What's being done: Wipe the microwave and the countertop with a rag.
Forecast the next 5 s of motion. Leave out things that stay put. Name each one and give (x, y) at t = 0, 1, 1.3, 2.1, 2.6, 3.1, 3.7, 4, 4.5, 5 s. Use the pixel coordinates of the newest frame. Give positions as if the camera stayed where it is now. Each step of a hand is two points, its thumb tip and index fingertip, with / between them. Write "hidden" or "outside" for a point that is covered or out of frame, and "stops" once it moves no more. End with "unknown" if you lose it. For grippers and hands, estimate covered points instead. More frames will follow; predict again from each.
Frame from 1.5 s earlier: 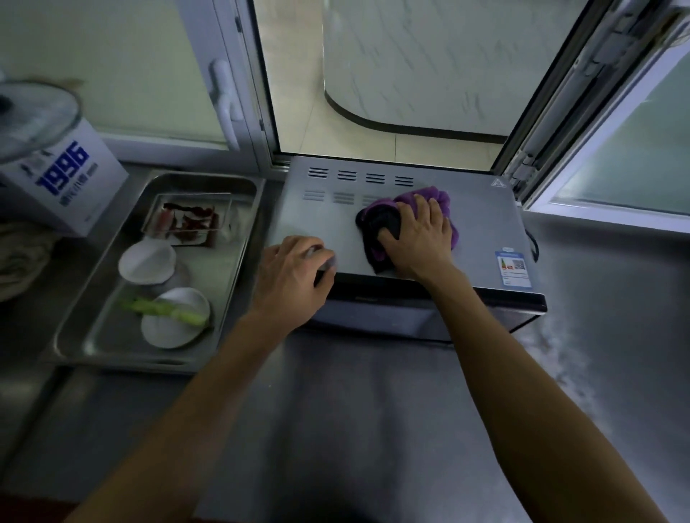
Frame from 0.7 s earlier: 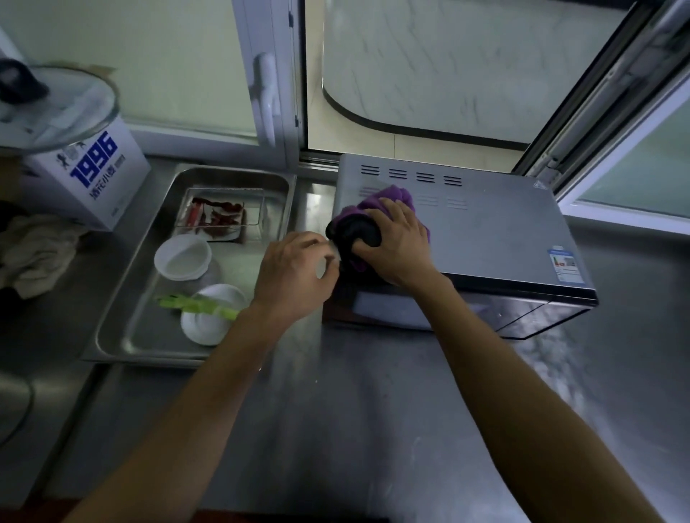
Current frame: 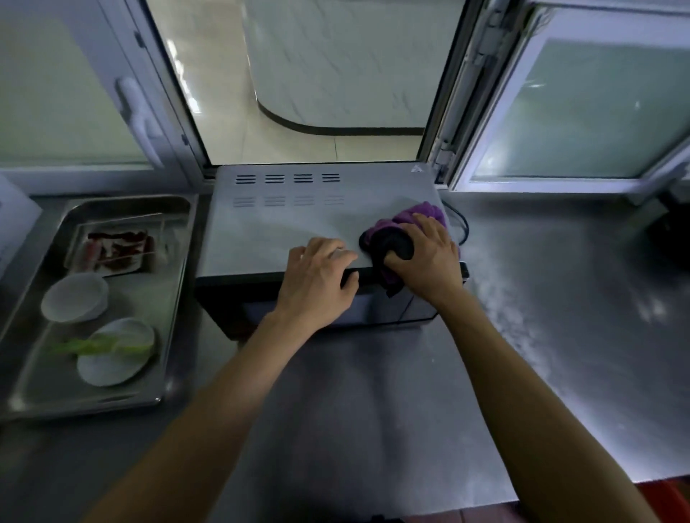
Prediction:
purple and black rag: (401, 235) (400, 271) (383, 283) (435, 290) (404, 297) (306, 302) (240, 314) (300, 309) (400, 301) (410, 302)
left hand: (352, 274)/(349, 257) (316, 307)/(323, 276) (302, 302)/(314, 277) (395, 282)/(398, 269) (356, 286)/(368, 271) (217, 284)/(244, 279) (200, 290)/(222, 276) (253, 294)/(268, 277) (366, 301)/(378, 281) (357, 300)/(372, 282)
right hand: (386, 256)/(400, 224) (376, 288)/(406, 270) (356, 293)/(391, 277) (425, 296)/(460, 291) (388, 296)/(423, 292) (289, 300)/(328, 295) (212, 316)/(258, 305) (274, 308)/(312, 303) (393, 297)/(417, 301) (402, 296)/(419, 299)

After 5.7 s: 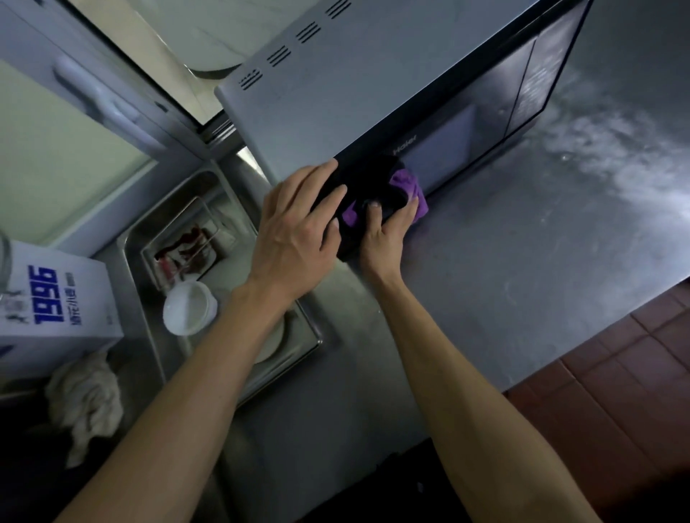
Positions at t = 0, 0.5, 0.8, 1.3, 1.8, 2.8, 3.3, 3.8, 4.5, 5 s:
purple and black rag: (386, 194) (364, 225) (381, 217) (464, 157) (523, 103) (424, 227) (424, 229) (387, 251) (397, 298) (407, 258)
left hand: (329, 216)/(336, 183) (332, 252)/(337, 223) (360, 246)/(358, 216) (422, 225)/(423, 196) (463, 210)/(458, 184) (410, 285)/(400, 257) (423, 270)/(411, 241) (385, 281)/(372, 258) (404, 333)/(391, 303) (405, 293)/(398, 259)
right hand: (373, 203)/(409, 190) (334, 240)/(371, 216) (360, 230)/(394, 210) (454, 161)/(481, 151) (522, 101)/(541, 106) (418, 237)/(425, 214) (438, 239)/(432, 221) (402, 258)/(391, 243) (418, 318)/(409, 292) (432, 270)/(415, 247)

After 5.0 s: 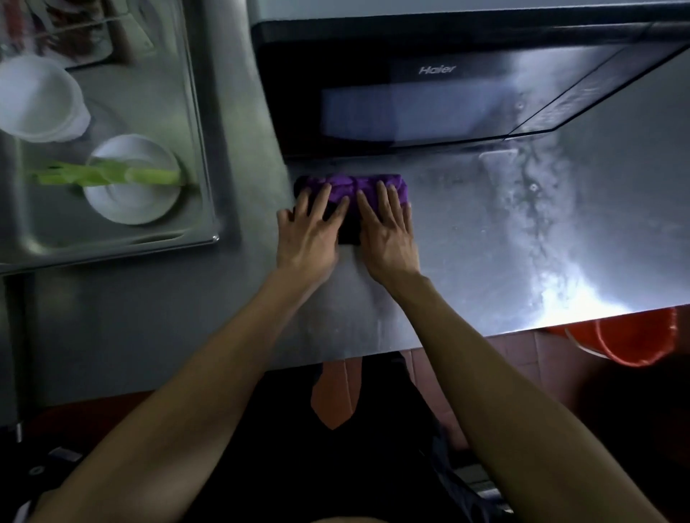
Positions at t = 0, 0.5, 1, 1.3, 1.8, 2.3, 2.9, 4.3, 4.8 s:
purple and black rag: (350, 199) (366, 182) (436, 172) (482, 166) (489, 184) (464, 239) (368, 251) (390, 280) (413, 326)
left hand: (330, 233)/(341, 196) (365, 218)/(374, 188) (438, 212)/(448, 176) (480, 206)/(495, 163) (493, 230)/(507, 193) (464, 291)/(477, 259) (373, 314)/(370, 275) (388, 331)/(390, 297) (414, 361)/(413, 344)
right hand: (367, 225)/(364, 192) (406, 207)/(392, 170) (477, 196)/(468, 159) (524, 191)/(519, 155) (523, 212)/(524, 191) (496, 273)/(494, 255) (393, 297)/(393, 266) (420, 321)/(417, 286) (440, 369)/(437, 334)

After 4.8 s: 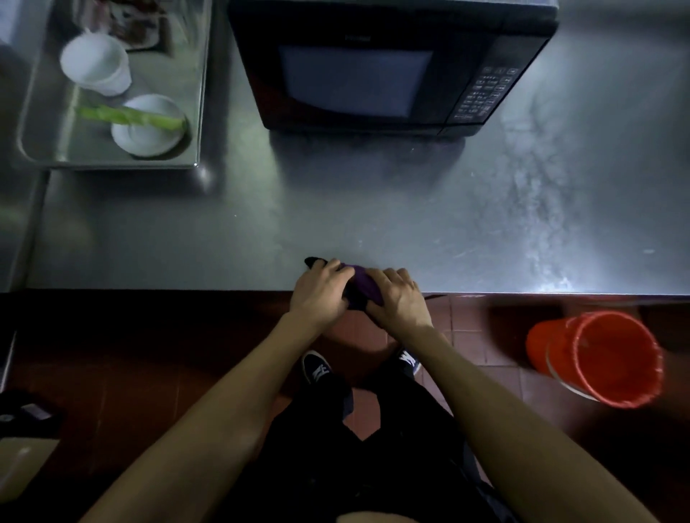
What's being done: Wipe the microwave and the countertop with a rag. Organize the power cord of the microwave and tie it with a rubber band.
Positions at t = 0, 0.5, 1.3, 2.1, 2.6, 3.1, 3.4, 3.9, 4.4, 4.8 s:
purple and black rag: (359, 284) (481, 257) (676, 252) outside outside outside outside stops
left hand: (345, 296)/(346, 280) (497, 278)/(513, 259) outside outside outside outside outside outside/(670, 175) (602, 182)/(580, 159) (598, 132)/(578, 114)
right hand: (368, 306)/(371, 279) (530, 286)/(540, 256) outside outside outside outside outside outside (636, 183)/(622, 165) (612, 144)/(598, 131)

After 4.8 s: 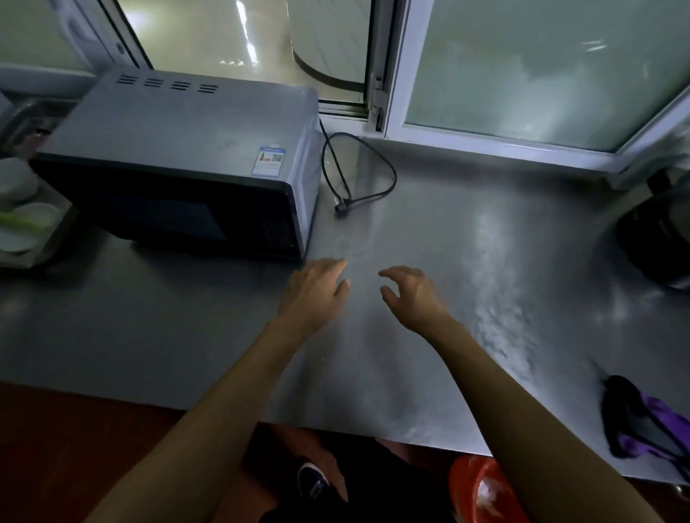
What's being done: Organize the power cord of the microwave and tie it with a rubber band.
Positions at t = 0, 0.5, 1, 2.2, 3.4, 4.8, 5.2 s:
black power cord: (358, 167) (358, 167) (358, 167) (359, 177) (359, 171) (405, 154) (413, 164)
left hand: (344, 281)/(340, 260) (359, 238)/(352, 222) (353, 218)/(348, 211) (345, 237)/(343, 230) (365, 246)/(368, 221) (373, 174)/(377, 184) (407, 165)/(416, 167)
right hand: (384, 289)/(382, 274) (386, 251)/(383, 238) (376, 218)/(372, 205) (381, 224)/(379, 220) (427, 251)/(422, 237) (452, 231)/(441, 215) (455, 248)/(442, 227)

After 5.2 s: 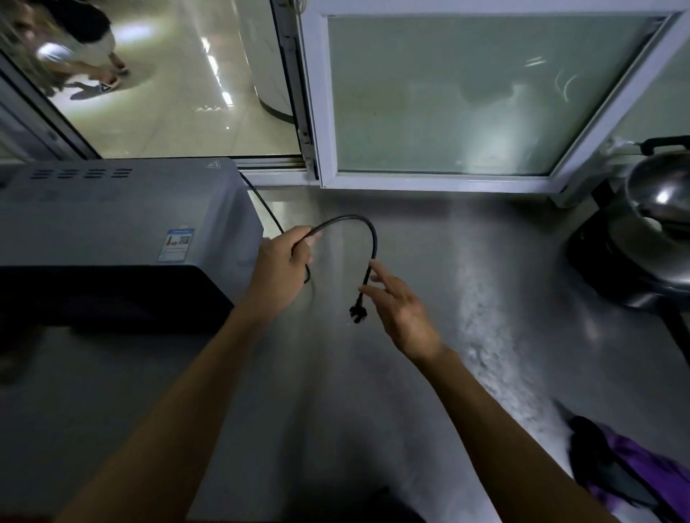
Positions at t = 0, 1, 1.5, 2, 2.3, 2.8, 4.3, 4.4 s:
black power cord: (334, 221) (305, 270) (291, 226) (280, 197) (275, 190) (305, 207) (310, 217) (311, 224)
left hand: (308, 236)/(321, 234) (275, 283)/(271, 296) (259, 238)/(264, 232) (243, 198)/(257, 195) (241, 190)/(254, 185) (281, 235)/(280, 214) (297, 223)/(306, 218) (297, 225)/(305, 221)
right hand: (382, 305)/(362, 287) (361, 253)/(357, 251) (342, 244)/(347, 222) (287, 248)/(311, 204) (271, 252)/(296, 208) (305, 226)/(309, 222) (338, 237)/(326, 192) (331, 239)/(322, 203)

